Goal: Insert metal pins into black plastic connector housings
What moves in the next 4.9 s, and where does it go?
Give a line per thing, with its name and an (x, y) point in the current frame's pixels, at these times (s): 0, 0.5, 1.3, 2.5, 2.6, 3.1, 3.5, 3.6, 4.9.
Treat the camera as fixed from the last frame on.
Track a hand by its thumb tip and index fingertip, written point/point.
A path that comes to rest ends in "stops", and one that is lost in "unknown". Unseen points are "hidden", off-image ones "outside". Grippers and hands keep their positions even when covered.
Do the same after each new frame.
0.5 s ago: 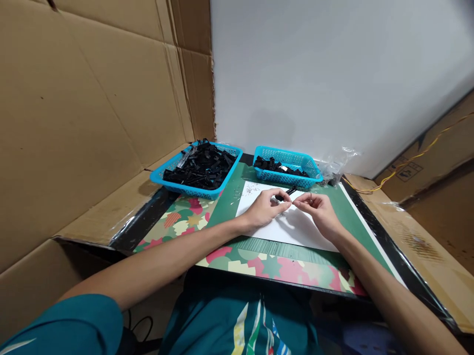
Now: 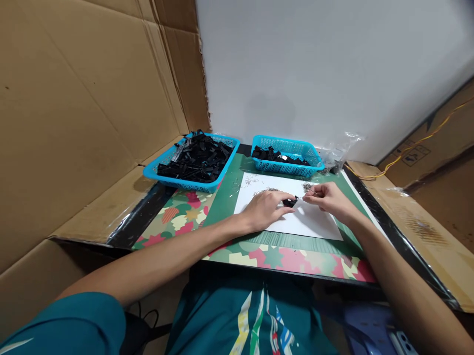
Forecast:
black plastic connector housing: (290, 202) (291, 206) (290, 203) (289, 203) (289, 203) (290, 202) (270, 157) (267, 146) hidden
thin metal pick tool: hidden hidden hidden (308, 191) (308, 191) (309, 188) (312, 180) (312, 181) hidden
left hand: (294, 211)/(297, 198) (296, 213)/(298, 204) (297, 208)/(296, 209) (296, 210)/(295, 203) (295, 210)/(295, 203) (295, 209)/(295, 207) (282, 160)/(280, 159) (280, 149)/(278, 149) (211, 151)/(201, 152)
right hand: (301, 198)/(308, 202) (300, 205)/(307, 209) (298, 200)/(304, 208) (300, 191)/(303, 200) (299, 192)/(303, 201) (297, 193)/(302, 205) (299, 186)/(302, 191) (298, 188)/(300, 191) (304, 198)/(307, 203)

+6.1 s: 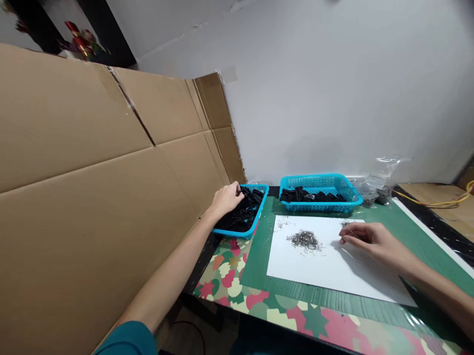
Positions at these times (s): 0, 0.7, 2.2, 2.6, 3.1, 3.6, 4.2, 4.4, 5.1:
black plastic connector housing: (238, 192) (281, 199) (321, 227) (335, 238) (337, 244) stops
left hand: (240, 193)/(240, 192) (283, 190)/(285, 192) (333, 233)/(329, 221) (342, 248)/(352, 251) (344, 247)/(336, 270) (343, 250)/(340, 267) (342, 255)/(344, 261) (344, 257)/(347, 258) (342, 253)/(339, 268)
right hand: (339, 234)/(339, 238) (336, 229)/(337, 233) (332, 235)/(335, 237) (341, 231)/(347, 235) (344, 242)/(349, 249) (341, 242)/(349, 249) (348, 220)/(348, 232) (350, 216)/(349, 232) (341, 232)/(348, 239)

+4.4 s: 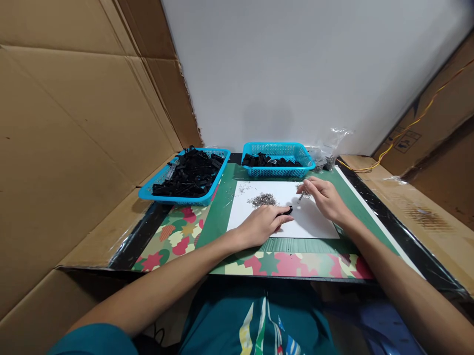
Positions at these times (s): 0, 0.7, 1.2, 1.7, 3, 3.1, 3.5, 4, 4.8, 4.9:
black plastic connector housing: (287, 210) (289, 209) (290, 209) (282, 192) (268, 186) (269, 186) (273, 186) (273, 185) (276, 188) (276, 188)
left hand: (294, 217)/(295, 218) (293, 213)/(289, 226) (293, 213)/(288, 227) (283, 196)/(281, 189) (276, 191)/(278, 196) (276, 191)/(278, 197) (286, 200)/(282, 199) (286, 197)/(281, 200) (284, 197)/(282, 202) (282, 196)/(283, 201)
right hand: (303, 181)/(300, 196) (294, 196)/(298, 202) (292, 198)/(297, 205) (298, 185)/(301, 196) (282, 209)/(282, 211) (282, 209)/(282, 212) (284, 200)/(287, 205) (284, 199)/(283, 202) (286, 196)/(288, 200) (288, 193)/(290, 196)

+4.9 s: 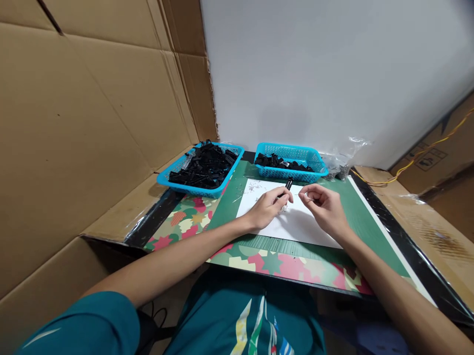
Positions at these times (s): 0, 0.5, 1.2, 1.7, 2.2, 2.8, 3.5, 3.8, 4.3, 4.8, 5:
black plastic connector housing: (287, 188) (292, 192) (291, 191) (292, 192) (291, 192) (294, 201) (297, 210) (298, 212) (294, 213) stops
left hand: (292, 196)/(291, 202) (297, 205)/(296, 188) (297, 205)/(296, 189) (297, 206)/(296, 189) (298, 207)/(298, 190) (298, 202)/(297, 220) (291, 213)/(292, 207) (292, 216)/(293, 211) (290, 217)/(293, 215) stops
right hand: (298, 195)/(299, 198) (298, 202)/(295, 204) (296, 203)/(292, 205) (297, 203)/(292, 205) (298, 204)/(291, 206) (298, 203)/(295, 206) (303, 199)/(295, 199) (307, 192)/(306, 201) (295, 197)/(299, 208) (297, 199)/(299, 211) (295, 200)/(299, 213)

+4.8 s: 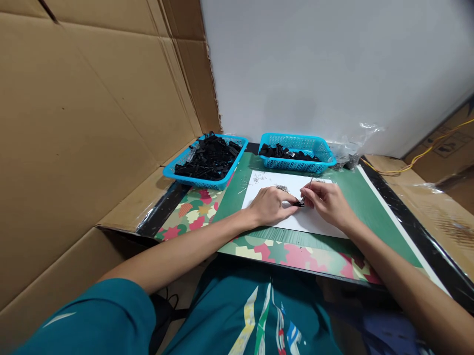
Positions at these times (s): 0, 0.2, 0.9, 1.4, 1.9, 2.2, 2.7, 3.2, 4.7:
black plastic connector housing: (297, 203) (296, 202) (282, 140) (282, 146) hidden hidden hidden hidden hidden
black plastic connector housing: hidden hidden hidden hidden hidden hidden (202, 163) (212, 136) (305, 194)
left hand: (296, 208)/(299, 207) (296, 207)/(298, 207) (281, 140)/(280, 137) (281, 145)/(281, 145) (259, 126)/(262, 126) (216, 128)/(216, 131) (208, 172)/(205, 168) (220, 144)/(219, 137) (311, 201)/(305, 199)
right hand: (302, 189)/(304, 201) (300, 189)/(304, 202) (329, 170)/(328, 184) (319, 190)/(317, 195) (321, 191)/(320, 196) (318, 193)/(318, 197) (323, 182)/(324, 189) (332, 171)/(327, 175) (317, 193)/(311, 185)

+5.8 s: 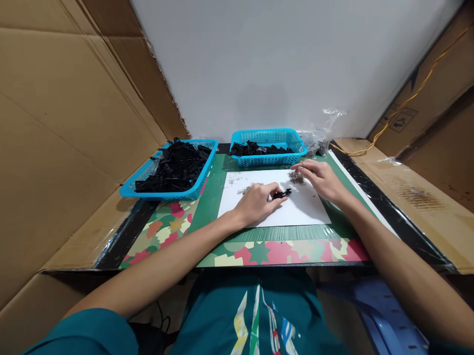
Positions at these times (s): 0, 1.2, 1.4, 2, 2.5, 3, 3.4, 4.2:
black plastic connector housing: (281, 194) (282, 196) (282, 193) (276, 185) (277, 185) (272, 190) (271, 188) (282, 184)
left hand: (287, 199)/(281, 198) (287, 201)/(282, 200) (288, 197)/(281, 197) (278, 192)/(284, 189) (278, 193)/(284, 190) (287, 183)/(284, 194) (289, 187)/(283, 194) (283, 182)/(279, 190)
right hand: (298, 168)/(291, 173) (289, 177)/(297, 185) (305, 158)/(311, 175) (300, 184)/(307, 186) (300, 180)/(306, 184) (287, 185)/(291, 185) (284, 187)/(285, 188) (294, 179)/(297, 184)

